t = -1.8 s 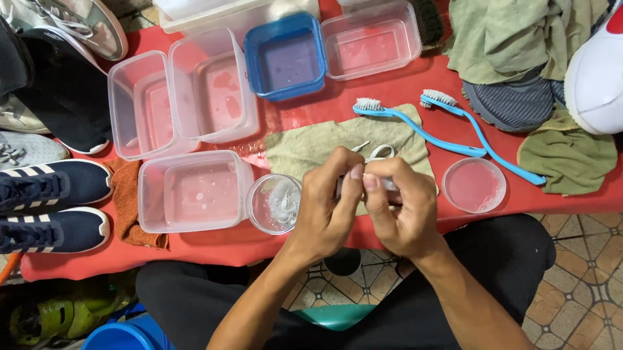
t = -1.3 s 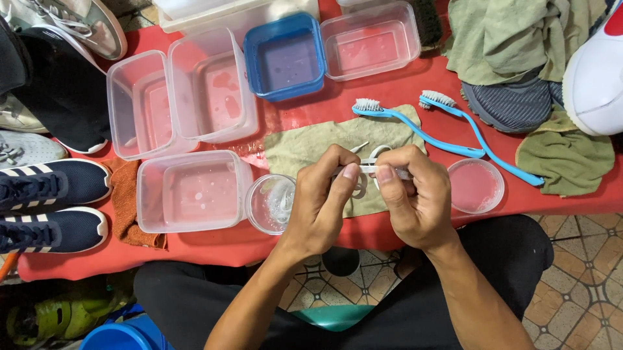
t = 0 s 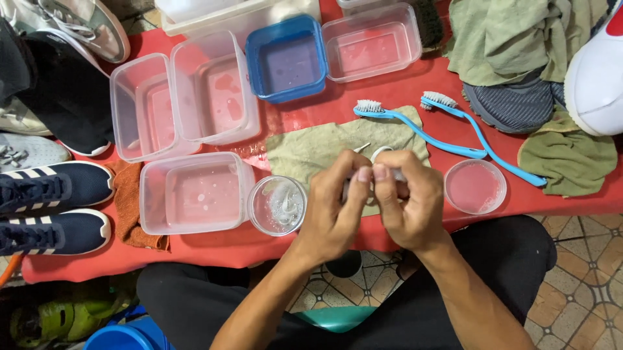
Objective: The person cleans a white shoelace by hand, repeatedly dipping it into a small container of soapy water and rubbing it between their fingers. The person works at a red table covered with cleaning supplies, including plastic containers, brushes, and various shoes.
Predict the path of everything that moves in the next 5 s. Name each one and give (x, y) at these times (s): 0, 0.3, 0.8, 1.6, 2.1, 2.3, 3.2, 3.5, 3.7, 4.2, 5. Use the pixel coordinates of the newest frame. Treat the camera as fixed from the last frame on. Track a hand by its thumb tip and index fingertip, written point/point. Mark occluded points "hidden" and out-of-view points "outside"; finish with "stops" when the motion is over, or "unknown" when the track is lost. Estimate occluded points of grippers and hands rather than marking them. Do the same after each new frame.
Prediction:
white shoelace: (375, 167) (374, 166) (367, 183) (365, 179) (354, 186) (352, 187) (343, 185) (344, 179) (345, 179) (350, 184) (351, 184)
left hand: (364, 168)/(375, 178) (364, 169)/(375, 177) (358, 166)/(371, 178) (356, 174)/(356, 190) (344, 176)/(346, 194) (340, 173)/(345, 189) (332, 178)/(334, 194) (322, 181)/(330, 196) (310, 182)/(321, 198) (320, 192)/(324, 198) (338, 195)/(340, 196)
right hand: (380, 167)/(368, 175) (375, 167)/(364, 173) (377, 173)/(363, 183) (373, 169)/(367, 179) (359, 171)/(354, 181) (355, 174)/(351, 184) (347, 179)/(346, 190) (361, 171)/(363, 184) (372, 171)/(374, 182) (377, 174)/(362, 191) (360, 183)/(366, 196)

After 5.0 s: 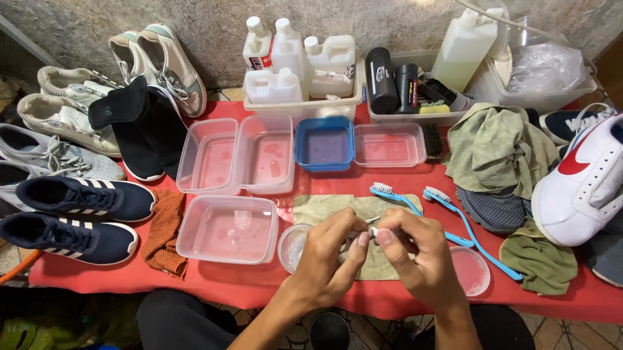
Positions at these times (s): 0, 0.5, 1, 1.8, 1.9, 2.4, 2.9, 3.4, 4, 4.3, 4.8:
left hand: (366, 235)/(364, 240) (364, 228)/(365, 241) (370, 234)/(368, 246) (361, 235)/(362, 250) (365, 239)/(363, 253) (361, 233)/(358, 248) (361, 234)/(358, 249) (362, 235)/(359, 249) (354, 228)/(353, 240) (363, 234)/(361, 238) (347, 222)/(348, 232)
right hand: (379, 234)/(380, 247) (373, 230)/(375, 248) (379, 233)/(380, 248) (372, 240)/(377, 254) (374, 238)/(377, 253) (370, 235)/(373, 250) (369, 238)/(377, 254) (367, 244)/(371, 256) (392, 230)/(384, 242) (376, 233)/(370, 244) (375, 230)/(377, 248)

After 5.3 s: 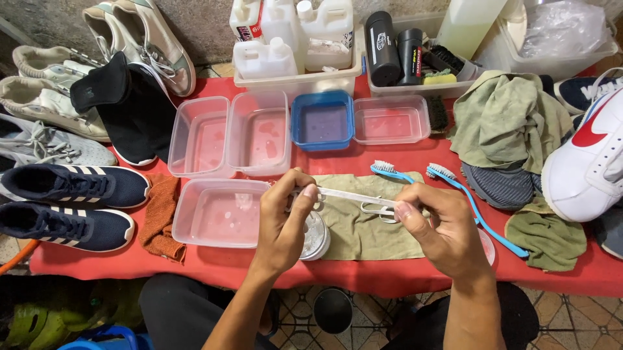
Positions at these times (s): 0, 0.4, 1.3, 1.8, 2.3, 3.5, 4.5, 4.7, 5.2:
white shoelace: (357, 197) (367, 198) (376, 213) (367, 201) (368, 212) (370, 192) (374, 195) (374, 194) (360, 178)
left hand: (314, 186)/(321, 199) (339, 191)/(347, 184) (369, 221)/(366, 219) (348, 197)/(347, 208) (349, 210)/(342, 220) (352, 188)/(352, 188) (382, 197)/(380, 192) (367, 185)/(369, 189) (316, 157)/(323, 171)
right hand: (399, 205)/(396, 225) (406, 206)/(398, 225) (390, 212)/(384, 225) (382, 199)/(382, 197) (391, 209)/(409, 204) (388, 196)/(378, 205) (385, 195)/(377, 204) (385, 191)/(376, 204) (399, 191)/(388, 205)

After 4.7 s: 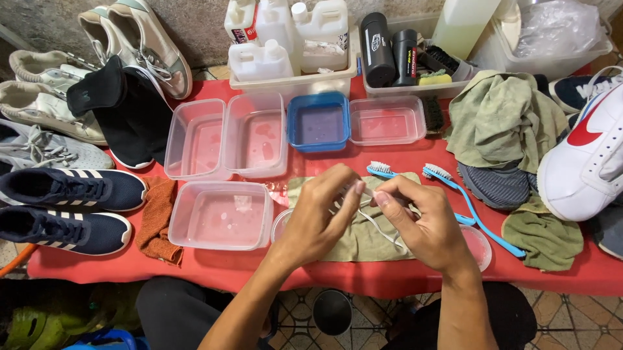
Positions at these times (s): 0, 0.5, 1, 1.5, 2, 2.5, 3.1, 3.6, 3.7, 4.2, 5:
white shoelace: (368, 195) (354, 179) (359, 173) (385, 196) (387, 203) (385, 200) (388, 193) (386, 201) (386, 203) (381, 205) (371, 207)
left hand: (361, 186)/(363, 191) (309, 159)/(317, 173) (330, 171)/(327, 176) (377, 199)/(387, 191) (373, 192)/(386, 191) (367, 200)/(368, 208) (373, 200)/(385, 209) (374, 201)/(386, 202) (376, 201)/(386, 206) (372, 196)/(378, 216) (366, 197)/(367, 215)
right hand: (379, 193)/(370, 206) (393, 192)/(382, 206) (399, 189)/(384, 200) (403, 198)/(390, 210) (408, 204)/(398, 209) (405, 203)/(398, 205) (405, 198)/(399, 207) (395, 200)/(389, 204) (390, 200)/(388, 205) (387, 197)/(379, 211) (379, 201)/(378, 215)

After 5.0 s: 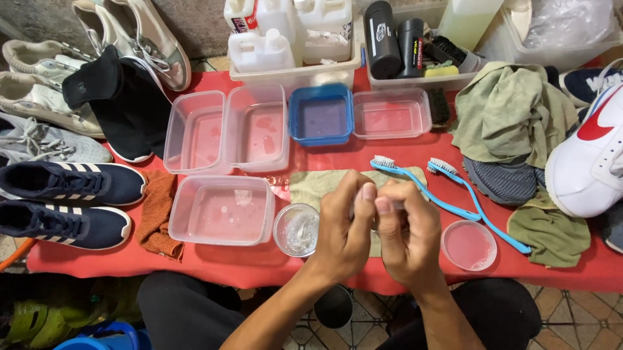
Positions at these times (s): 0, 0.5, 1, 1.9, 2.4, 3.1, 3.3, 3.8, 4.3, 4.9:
white shoelace: (378, 204) (377, 208) (375, 216) (371, 223) (377, 233) (379, 221) (375, 224) (380, 220) (379, 205) (368, 211)
left hand: (372, 194)/(373, 212) (377, 206)/(370, 228) (372, 217)/(359, 235) (370, 219)/(361, 237) (371, 227)/(364, 244) (372, 227)/(368, 241) (370, 222)/(365, 236) (373, 222)/(367, 236) (349, 204)/(349, 224) (355, 211)/(354, 220)
right hand: (385, 198)/(384, 212) (387, 207)/(385, 220) (382, 214)/(379, 226) (381, 221)/(379, 228) (382, 219)/(379, 228) (384, 218)/(381, 227) (383, 222)/(379, 229) (388, 211)/(385, 222) (409, 204)/(401, 214) (377, 216)/(368, 218)

